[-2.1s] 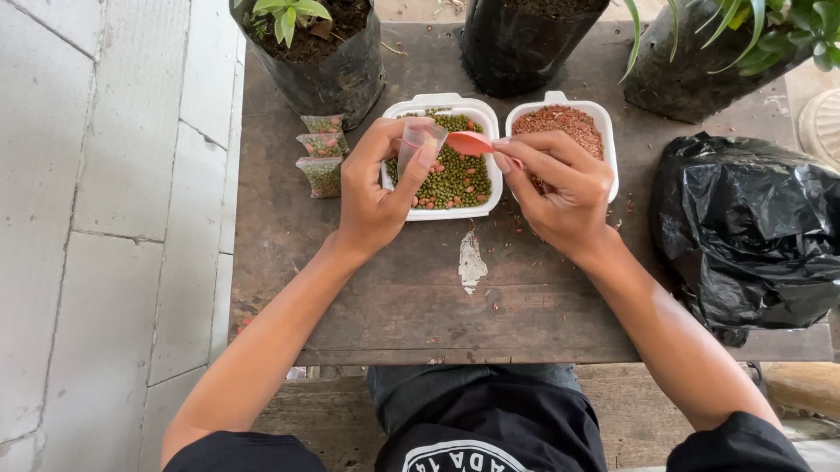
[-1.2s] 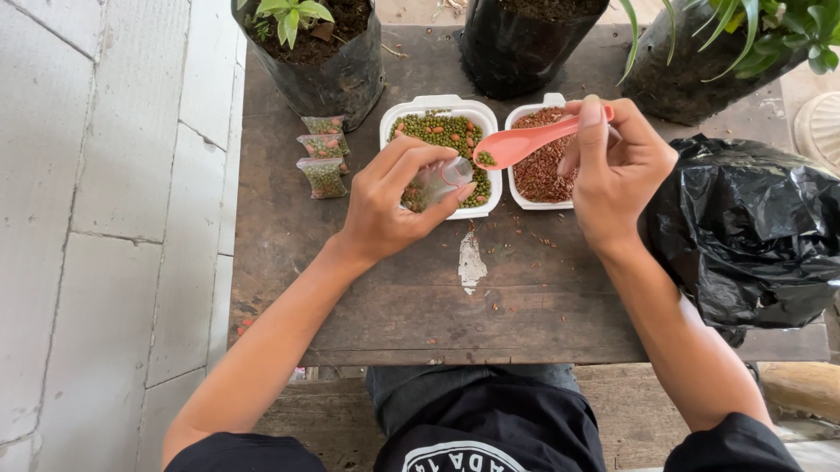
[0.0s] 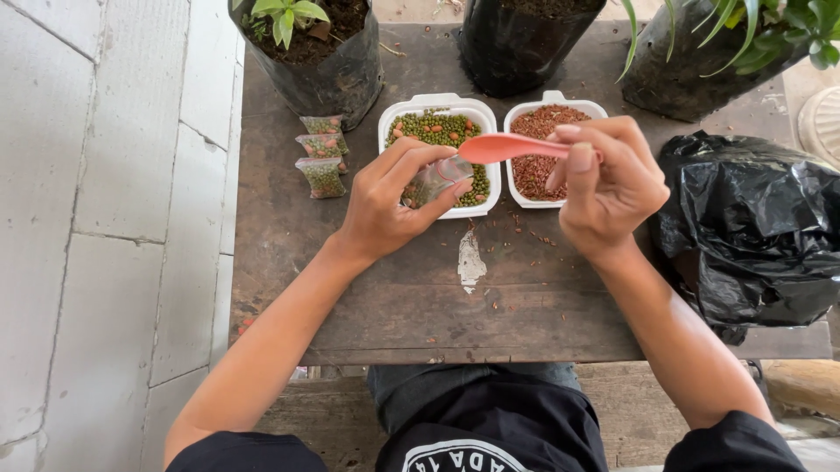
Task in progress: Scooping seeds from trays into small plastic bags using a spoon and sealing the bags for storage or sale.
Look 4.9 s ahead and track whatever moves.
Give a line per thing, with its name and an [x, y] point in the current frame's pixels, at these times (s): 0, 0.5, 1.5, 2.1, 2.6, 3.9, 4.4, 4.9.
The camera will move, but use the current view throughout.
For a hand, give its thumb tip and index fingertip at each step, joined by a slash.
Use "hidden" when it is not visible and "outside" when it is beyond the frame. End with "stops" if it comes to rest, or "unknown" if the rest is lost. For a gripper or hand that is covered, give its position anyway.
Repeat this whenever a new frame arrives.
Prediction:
pink plastic spoon: [522, 146] [502, 150] [495, 153] [531, 136] [495, 165] [496, 153] [483, 161] [523, 140]
small clear zip bag: [437, 181] [430, 175] [424, 170] [437, 181] [433, 188] [380, 135] [376, 136] [424, 159]
left hand: [465, 181]/[454, 154] [461, 173]/[449, 146] [451, 160]/[440, 136] [466, 185]/[453, 154] [472, 191]/[460, 155] [366, 112]/[411, 102] [362, 116]/[408, 105] [457, 169]/[443, 126]
right hand: [581, 145]/[557, 130] [517, 147]/[516, 139] [521, 133]/[515, 128] [585, 104]/[568, 102] [529, 145]/[520, 145] [520, 139]/[519, 134] [504, 147]/[506, 140] [571, 104]/[552, 109]

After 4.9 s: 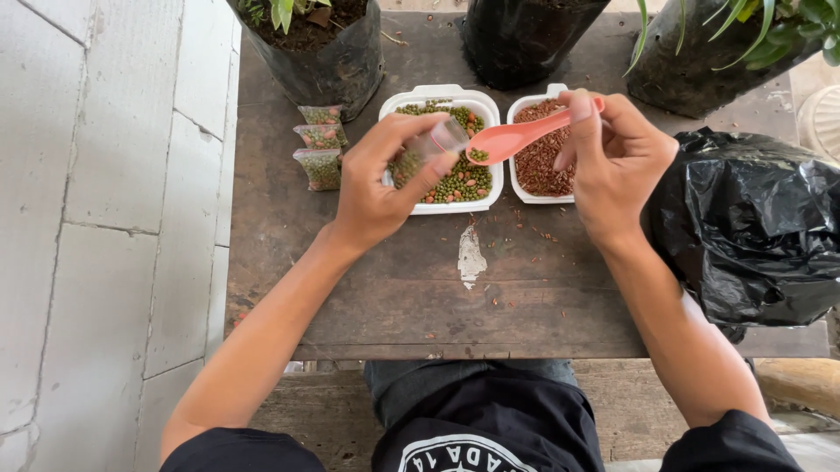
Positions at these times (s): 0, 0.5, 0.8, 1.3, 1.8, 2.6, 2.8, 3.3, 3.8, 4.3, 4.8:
pink plastic spoon: [528, 132] [536, 140] [496, 163] [534, 125] [500, 143] [504, 138] [525, 129] [538, 128] [487, 160] [519, 125] [508, 124]
small clear zip bag: [427, 149] [439, 174] [435, 177] [424, 149] [394, 131] [418, 139] [428, 157] [439, 172] [432, 177] [425, 153] [407, 129]
left hand: [460, 161]/[447, 117] [475, 185]/[464, 142] [474, 185]/[468, 144] [449, 157]/[441, 121] [371, 110]/[416, 98] [436, 139]/[429, 102] [465, 168]/[447, 124] [472, 182]/[455, 148] [472, 176]/[462, 145] [459, 157]/[445, 129] [411, 119]/[425, 107]
right hand: [579, 95]/[558, 100] [595, 103]/[570, 104] [524, 152]/[529, 142] [596, 114]/[576, 119] [517, 131]/[525, 130] [538, 116]/[535, 114] [566, 101]/[558, 107] [590, 95]/[572, 112] [514, 154]/[516, 145] [569, 117]/[563, 113] [540, 108]/[537, 113]

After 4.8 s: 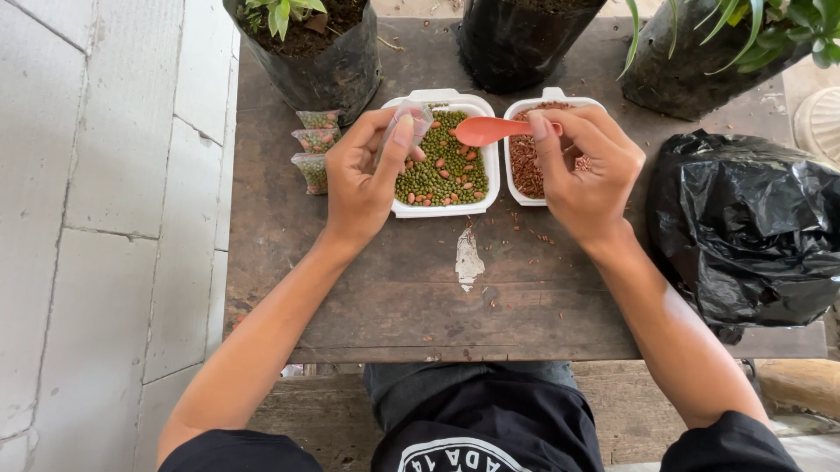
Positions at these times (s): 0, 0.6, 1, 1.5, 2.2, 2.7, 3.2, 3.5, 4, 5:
pink plastic spoon: [504, 127] [489, 151] [498, 148] [537, 128] [491, 160] [530, 129] [502, 159] [492, 162] [516, 139] [499, 154]
small clear zip bag: [404, 132] [407, 138] [421, 151] [435, 173] [427, 176] [424, 160] [415, 145] [416, 149] [418, 158] [428, 177]
left hand: [408, 123]/[422, 111] [412, 127]/[425, 110] [440, 149]/[432, 121] [465, 175]/[450, 145] [466, 180]/[456, 150] [455, 162]/[439, 132] [434, 147]/[422, 118] [436, 148]/[426, 120] [450, 158]/[432, 126] [467, 183]/[455, 150]
right hand: [535, 111]/[532, 116] [513, 130]/[508, 139] [534, 115]/[524, 135] [594, 90]/[568, 110] [522, 148]/[519, 143] [573, 119]/[559, 122] [525, 129]/[526, 145] [517, 129]/[513, 148] [559, 105]/[542, 120] [535, 131]/[525, 140]

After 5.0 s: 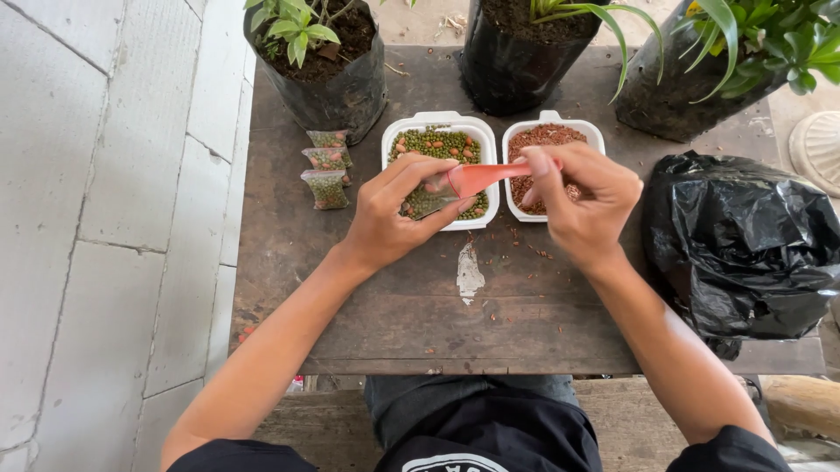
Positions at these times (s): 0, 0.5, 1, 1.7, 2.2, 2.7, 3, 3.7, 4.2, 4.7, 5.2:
pink plastic spoon: [499, 172] [522, 151] [504, 158] [511, 190] [499, 190] [490, 173] [517, 157] [513, 168] [487, 200] [489, 198] [526, 149]
small clear zip bag: [432, 193] [429, 181] [383, 148] [397, 152] [394, 147] [398, 144] [413, 151] [438, 195] [444, 206] [442, 205] [430, 180]
left hand: [468, 198]/[457, 168] [459, 185]/[447, 154] [369, 123]/[407, 111] [375, 131]/[424, 125] [373, 132]/[419, 125] [386, 132]/[421, 119] [421, 157]/[428, 127] [472, 206]/[460, 167] [479, 212]/[480, 183] [479, 212]/[478, 173] [453, 189]/[450, 157]
right hand: [533, 151]/[523, 159] [565, 149]/[557, 143] [520, 152]/[524, 149] [531, 149]/[534, 151] [519, 154]/[521, 157] [515, 150]/[516, 147] [553, 124]/[549, 130] [554, 142]/[541, 141] [498, 196]/[502, 191] [506, 209]/[507, 201] [580, 153]/[559, 144]

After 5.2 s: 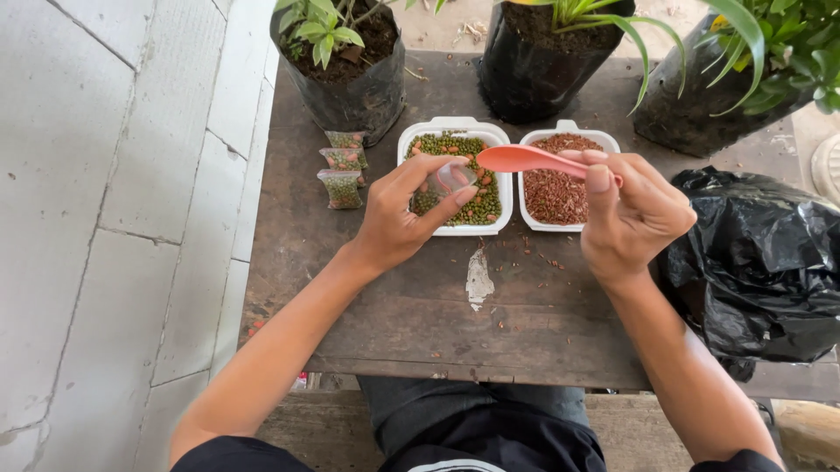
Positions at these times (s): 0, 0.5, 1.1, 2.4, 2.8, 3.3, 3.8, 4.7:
pink plastic spoon: [542, 159] [490, 165] [476, 169] [541, 163] [500, 192] [505, 188] [535, 141] [509, 173]
small clear zip bag: [444, 185] [419, 166] [398, 162] [453, 193] [450, 203] [450, 199] [436, 170] [431, 163]
left hand: [466, 195]/[465, 163] [428, 153]/[445, 136] [371, 132]/[438, 116] [479, 212]/[470, 163] [484, 215]/[481, 175] [480, 205]/[477, 162] [437, 172]/[459, 138] [432, 163]/[450, 134]
right hand: [597, 165]/[576, 154] [500, 184]/[498, 177] [488, 190]/[480, 185] [586, 137]/[580, 142] [530, 180]/[531, 176] [533, 193]/[534, 187] [574, 148]/[568, 142] [531, 162]/[527, 156]

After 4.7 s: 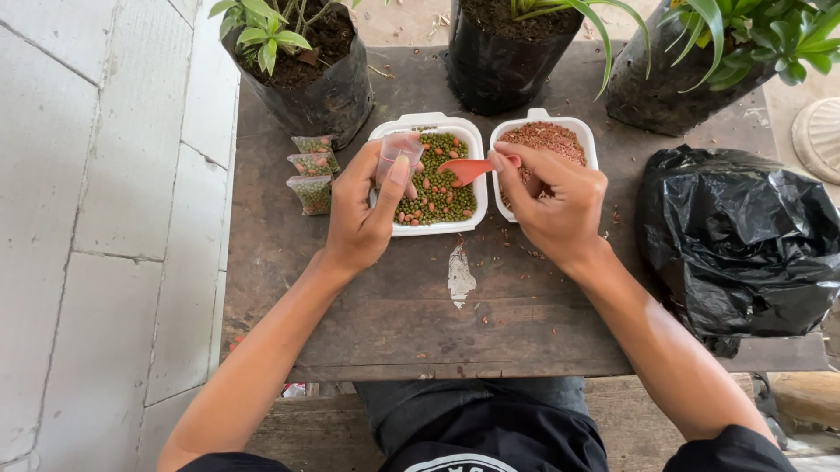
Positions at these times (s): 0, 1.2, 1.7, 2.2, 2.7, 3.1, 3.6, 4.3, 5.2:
pink plastic spoon: [479, 167] [487, 172] [473, 192] [483, 174] [467, 177] [434, 211] [461, 182] [472, 182] [524, 146]
small clear zip bag: [396, 163] [428, 205] [428, 206] [425, 191] [382, 160] [369, 162] [363, 158] [379, 163] [441, 200]
left hand: [397, 162]/[414, 131] [453, 207]/[447, 171] [459, 209]/[459, 168] [449, 198]/[445, 155] [390, 158]/[400, 129] [370, 153]/[388, 124] [363, 152]/[384, 122] [380, 159]/[396, 127] [466, 213]/[454, 166]
right hand: [500, 154]/[496, 148] [531, 145]/[520, 145] [481, 187]/[484, 168] [508, 177]/[510, 167] [498, 174]/[498, 169] [454, 210]/[450, 205] [480, 176]/[475, 171] [491, 164]/[486, 159] [561, 120]/[556, 109]

